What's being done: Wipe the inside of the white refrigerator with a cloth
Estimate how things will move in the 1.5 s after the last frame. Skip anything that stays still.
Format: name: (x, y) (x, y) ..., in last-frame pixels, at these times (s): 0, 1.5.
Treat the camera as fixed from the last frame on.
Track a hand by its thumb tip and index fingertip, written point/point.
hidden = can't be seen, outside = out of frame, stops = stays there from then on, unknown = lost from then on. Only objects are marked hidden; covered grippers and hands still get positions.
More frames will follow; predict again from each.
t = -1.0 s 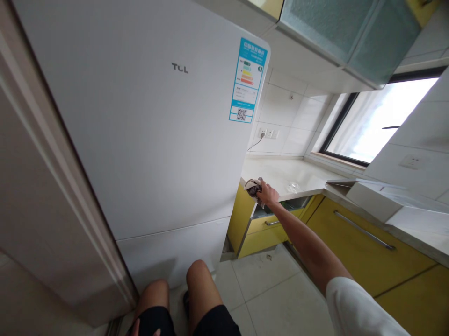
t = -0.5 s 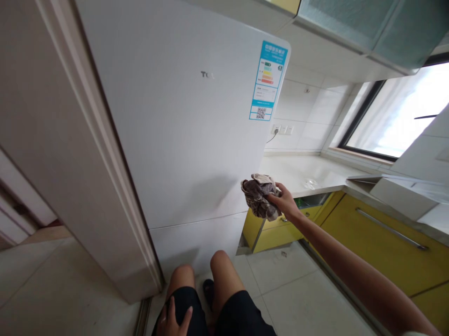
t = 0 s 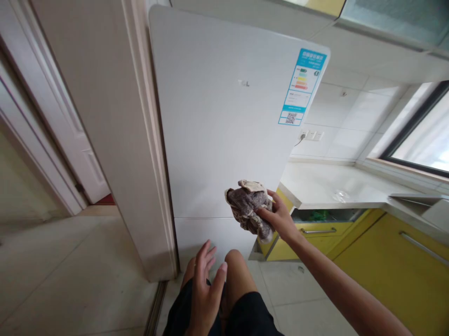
gray and cream patterned cloth: (250, 208) (113, 293)
white upper refrigerator door: (228, 126) (238, 128)
left hand: (219, 262)/(208, 244) (144, 285)/(117, 283)
right hand: (255, 208)/(260, 192) (173, 200)/(165, 195)

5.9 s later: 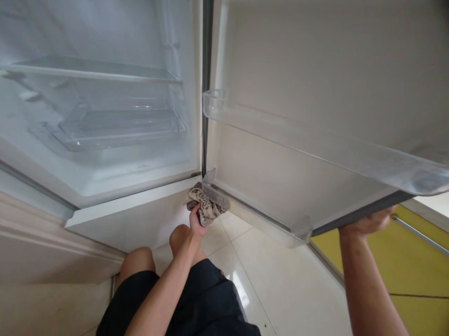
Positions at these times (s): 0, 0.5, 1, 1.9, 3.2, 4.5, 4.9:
gray and cream patterned cloth: (207, 203) (247, 229) (314, 273) (295, 279) (220, 162) (290, 227) (272, 208)
white upper refrigerator door: (309, 107) (306, 101) (301, 100) (301, 102) (323, 104) stops
right hand: (395, 201)/(375, 207) (398, 201)/(369, 203) (402, 200)/(366, 202) (401, 205)/(365, 199) (411, 214)/(369, 214) stops

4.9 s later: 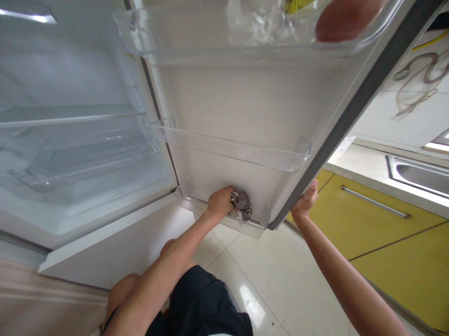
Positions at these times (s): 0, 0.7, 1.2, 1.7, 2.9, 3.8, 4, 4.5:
gray and cream patterned cloth: (240, 203) (218, 193) (259, 210) (252, 201) (187, 196) (194, 198) (193, 194) (163, 173)
white upper refrigerator door: (249, 117) (252, 119) (245, 118) (246, 118) (254, 120) (255, 119) (257, 123) (256, 130)
left hand: (227, 201)/(232, 191) (206, 196)/(210, 187) (248, 216)/(251, 204) (247, 204)/(246, 191) (176, 204)/(183, 188) (187, 194)/(199, 193) (178, 191)/(193, 190) (154, 181)/(151, 167)

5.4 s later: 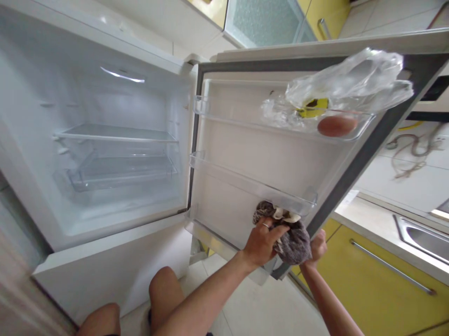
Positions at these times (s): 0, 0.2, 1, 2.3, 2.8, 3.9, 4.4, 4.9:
gray and cream patterned cloth: (286, 233) (278, 231) (211, 200) (231, 235) (250, 224) hidden hidden (178, 182)
left hand: (279, 241)/(288, 223) (273, 241)/(284, 230) (204, 205)/(212, 196) (242, 258)/(235, 228) (230, 265)/(208, 221) (217, 231)/(219, 232) (218, 228)/(223, 225) (218, 226)/(220, 226)
right hand: (323, 229)/(311, 236) (323, 226)/(311, 233) (319, 216)/(308, 222) (229, 264)/(247, 216) (255, 218)/(266, 210) unknown

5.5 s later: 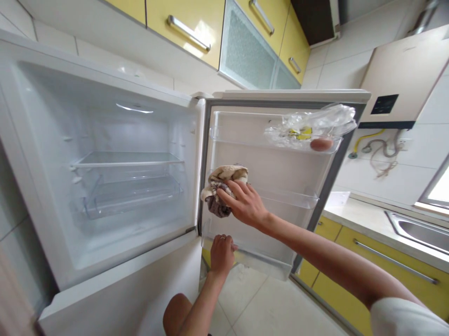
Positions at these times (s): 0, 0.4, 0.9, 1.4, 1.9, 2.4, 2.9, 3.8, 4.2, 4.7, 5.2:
gray and cream patterned cloth: (223, 189) (292, 192) (339, 208) (350, 229) (255, 177) hidden hidden (231, 169) (220, 174) (261, 183) (294, 188)
white upper refrigerator door: (270, 182) (263, 178) (261, 176) (264, 179) (266, 184) (266, 185) (268, 183) (269, 184) (269, 186) (268, 184) (266, 182)
right hand: (230, 198)/(218, 191) (299, 209)/(288, 188) (345, 206)/(344, 196) (357, 222)/(343, 206) (258, 171)/(245, 162) unknown

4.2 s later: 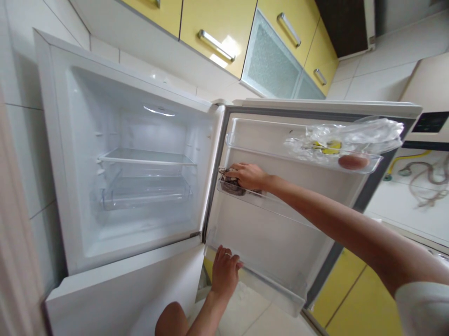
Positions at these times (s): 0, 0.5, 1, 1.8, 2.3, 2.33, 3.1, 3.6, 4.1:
gray and cream patterned cloth: (232, 182) (276, 197) (314, 207) (311, 194) (267, 177) (263, 176) (237, 170) (286, 180) hidden
white upper refrigerator door: (284, 201) (283, 199) (280, 196) (276, 198) (277, 196) (278, 198) (281, 199) (275, 198) (276, 199)
right hand: (237, 178)/(225, 177) (274, 189)/(257, 186) (314, 198)/(291, 195) (324, 194)/(307, 177) (269, 171)/(260, 165) (264, 171)/(256, 165) (247, 164)/(247, 159) (300, 178)/(307, 170) unknown

